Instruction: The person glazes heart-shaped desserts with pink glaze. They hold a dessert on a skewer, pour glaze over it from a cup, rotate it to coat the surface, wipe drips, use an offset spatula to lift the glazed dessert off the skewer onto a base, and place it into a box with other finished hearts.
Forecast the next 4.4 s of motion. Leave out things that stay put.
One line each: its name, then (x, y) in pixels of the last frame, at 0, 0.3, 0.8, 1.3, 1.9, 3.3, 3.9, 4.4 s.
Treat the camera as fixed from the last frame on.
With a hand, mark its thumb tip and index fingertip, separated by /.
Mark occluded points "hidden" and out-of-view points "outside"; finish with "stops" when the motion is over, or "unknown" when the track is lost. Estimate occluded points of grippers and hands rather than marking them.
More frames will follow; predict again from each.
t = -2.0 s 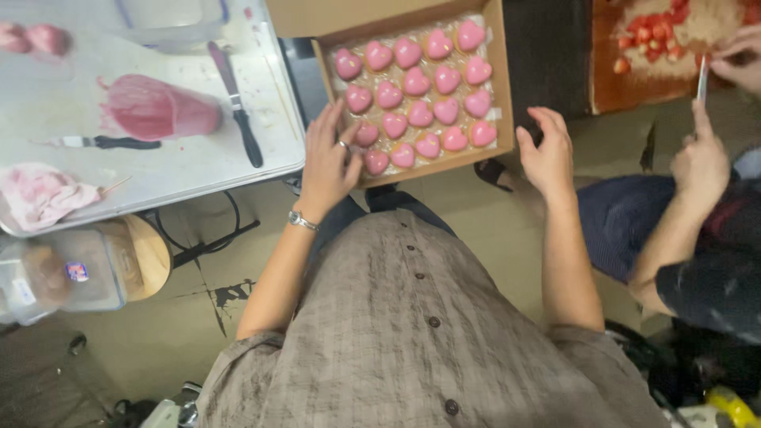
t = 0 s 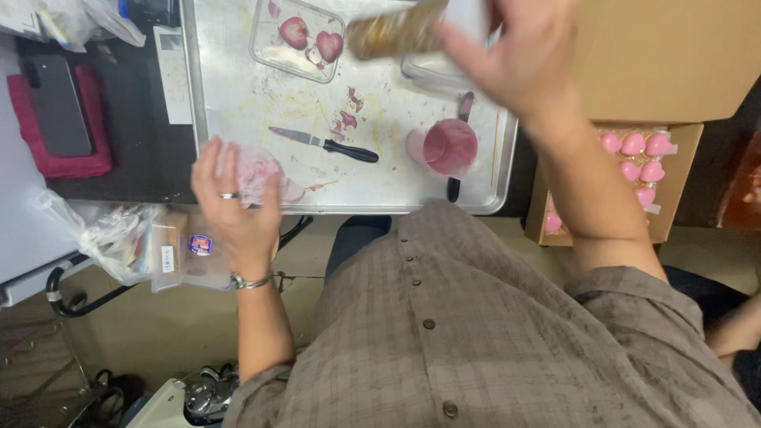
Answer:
small glass jar of gold leaf: (398, 32) (396, 209) (414, 248) (418, 226) (432, 210) (386, 194) (394, 190) (394, 190)
white jar cap: (466, 17) (408, 210) (426, 241) (436, 223) (451, 208) (471, 198) stops
wooden skewer: hidden (494, 144) (494, 144) (494, 144) (494, 144) (494, 149) (395, 222) (288, 194)
left hand: (280, 174)/(232, 146) (388, 195)/(388, 160) (402, 244)/(398, 205) (413, 229)/(412, 197) (418, 217)/(418, 191) (387, 193)/(374, 169) (226, 194)/(212, 182) (231, 154)/(221, 160)
right hand: (448, 32)/(474, 10) (380, 213)/(406, 194) (427, 260)/(417, 222) (421, 230)/(427, 204) (457, 218)/(445, 200) (488, 160)/(494, 162) (404, 222)/(395, 212) (300, 199)/(294, 194)

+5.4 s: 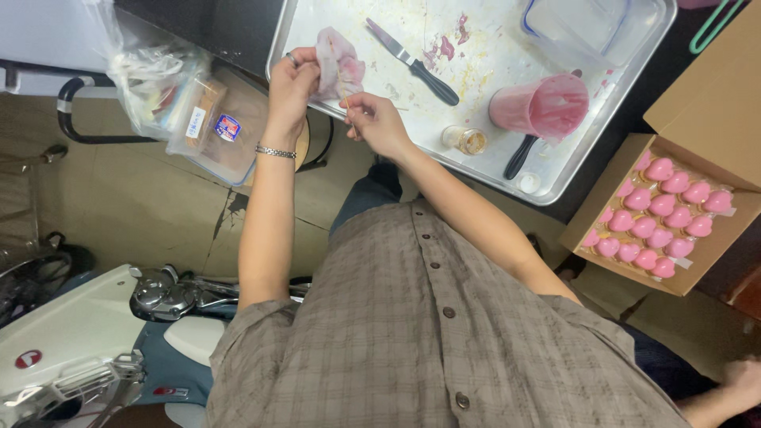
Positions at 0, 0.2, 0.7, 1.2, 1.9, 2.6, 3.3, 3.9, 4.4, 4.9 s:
small glass jar of gold leaf: (465, 140) (465, 140) (465, 140) (465, 140) (470, 155) (467, 157) (451, 146) (447, 144) (458, 145) (458, 145)
wooden skewer: (345, 101) (338, 96) (338, 106) (483, 201) (570, 230) (554, 211) (541, 164) (516, 156) (523, 160) (524, 160)
pink-stained cloth: (337, 65) (336, 68) (323, 64) stops
left hand: (327, 51)/(330, 41) (334, 58)/(324, 44) (295, 15)/(281, 12) (389, 120)/(396, 94) (463, 166)/(468, 137) (464, 166)/(469, 136) (451, 157)/(458, 126) (442, 170)/(443, 123) (448, 154)/(458, 142) (451, 151)/(456, 144)
right hand: (338, 103)/(330, 99) (335, 106)/(326, 103) (342, 129)/(338, 130) (470, 189)/(456, 183) (547, 247)/(546, 246) (519, 212)/(520, 213) (570, 163)/(556, 164) (542, 157)/(529, 158) (549, 160)/(534, 160) (547, 162)/(533, 161)

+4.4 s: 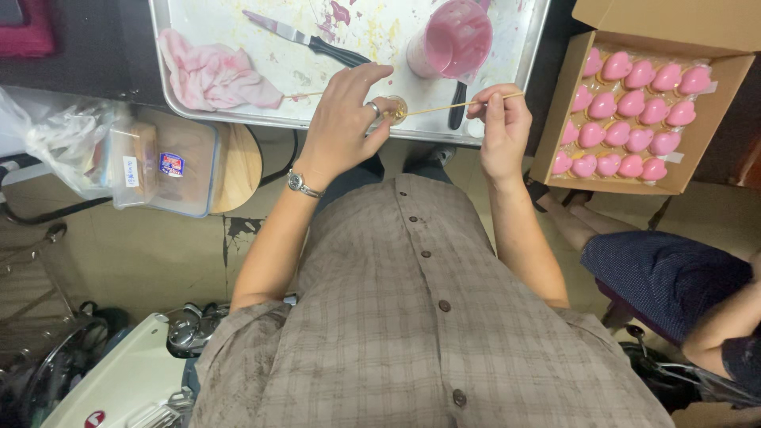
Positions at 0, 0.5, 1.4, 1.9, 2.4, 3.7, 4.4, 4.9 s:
wooden skewer: (459, 105) (459, 105) (471, 145) hidden hidden hidden hidden hidden
left hand: (386, 122)/(390, 107) (388, 118)/(390, 110) (388, 119)/(385, 111) (390, 119)/(383, 111) (387, 119)/(384, 112) (408, 124)/(408, 109) (394, 119)/(391, 114) (393, 119)/(390, 112)
right hand: (496, 94)/(483, 99) (494, 97)/(481, 100) (506, 107)/(489, 116) (395, 130)/(400, 117) (422, 117)/(424, 114) (432, 124)/(429, 122) (431, 116)/(424, 113) (435, 114)/(424, 114)

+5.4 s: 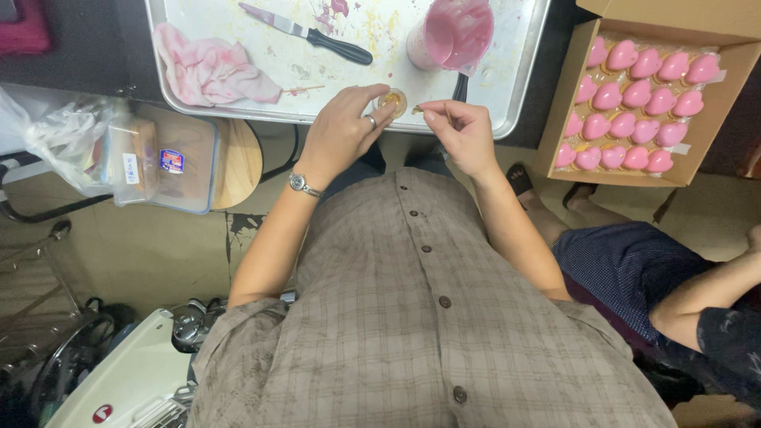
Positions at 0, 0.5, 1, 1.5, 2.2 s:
left hand: (388, 123)/(392, 106) (389, 121)/(376, 112) (385, 112)/(381, 105) (386, 122)/(377, 100) (383, 116)/(367, 108)

